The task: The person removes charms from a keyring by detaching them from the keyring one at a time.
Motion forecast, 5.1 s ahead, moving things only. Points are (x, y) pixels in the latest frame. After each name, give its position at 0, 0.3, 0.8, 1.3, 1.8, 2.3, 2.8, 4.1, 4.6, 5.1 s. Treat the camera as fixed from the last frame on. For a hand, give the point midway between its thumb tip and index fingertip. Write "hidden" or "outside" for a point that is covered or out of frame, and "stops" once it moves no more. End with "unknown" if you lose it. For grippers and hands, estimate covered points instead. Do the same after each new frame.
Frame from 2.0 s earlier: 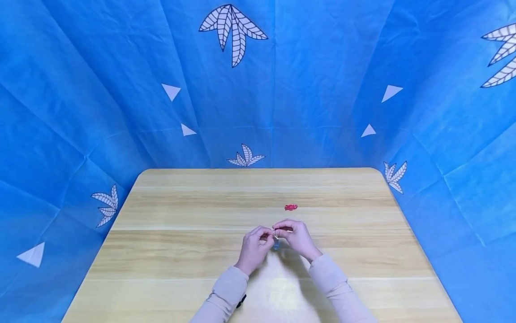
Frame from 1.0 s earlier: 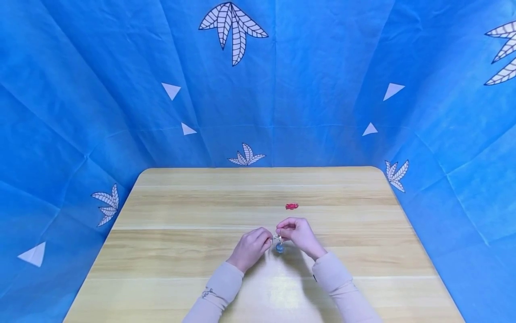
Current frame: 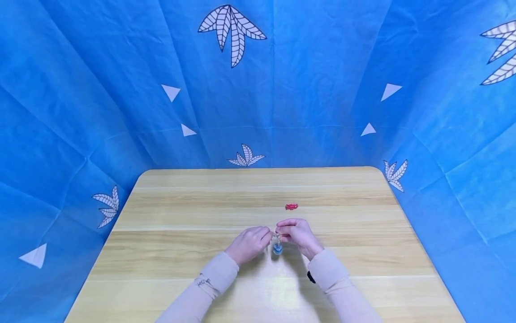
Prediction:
keyring with blue charm: (277, 246) (277, 247) (277, 248) (274, 251) (274, 256) (277, 254) (278, 247) stops
small metal key: (269, 247) (269, 247) (268, 239) (266, 240) (265, 240) (266, 243) (268, 234) (270, 237) (269, 240) (269, 243)
right hand: (273, 230) (273, 233) (271, 231) (266, 240) (267, 242) (267, 240) (269, 234) stops

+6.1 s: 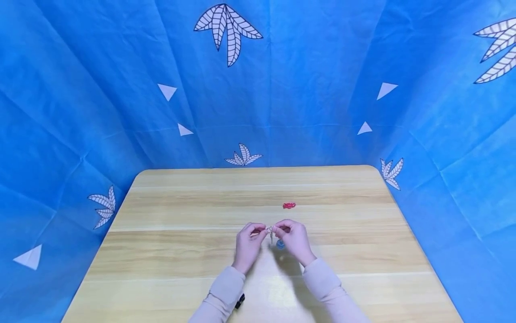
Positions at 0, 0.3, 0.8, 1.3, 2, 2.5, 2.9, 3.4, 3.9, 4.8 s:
keyring with blue charm: (281, 242) (279, 244) (278, 243) (276, 243) (280, 238) (285, 224) (275, 215) (282, 212) (291, 216) (291, 217)
small metal key: (271, 238) (267, 241) (268, 234) (265, 228) (263, 236) (260, 236) (260, 237) (259, 237) stops
left hand: (264, 230) (266, 232) (262, 229) (255, 223) (255, 229) (253, 231) (253, 231) (252, 231) stops
right hand: (269, 230) (268, 232) (268, 230) (272, 229) (278, 227) (284, 213) (279, 203) (292, 206) (298, 208) (299, 212)

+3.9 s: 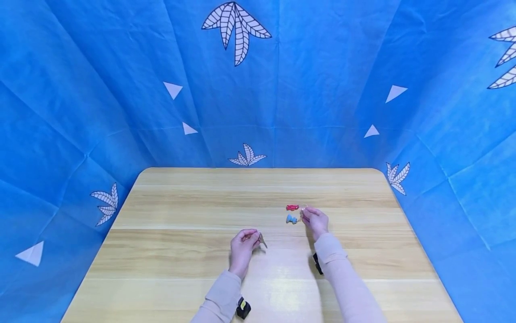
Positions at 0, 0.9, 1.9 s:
small metal key: (262, 240) (259, 241) (241, 219)
left hand: (255, 234) (252, 234) (234, 211)

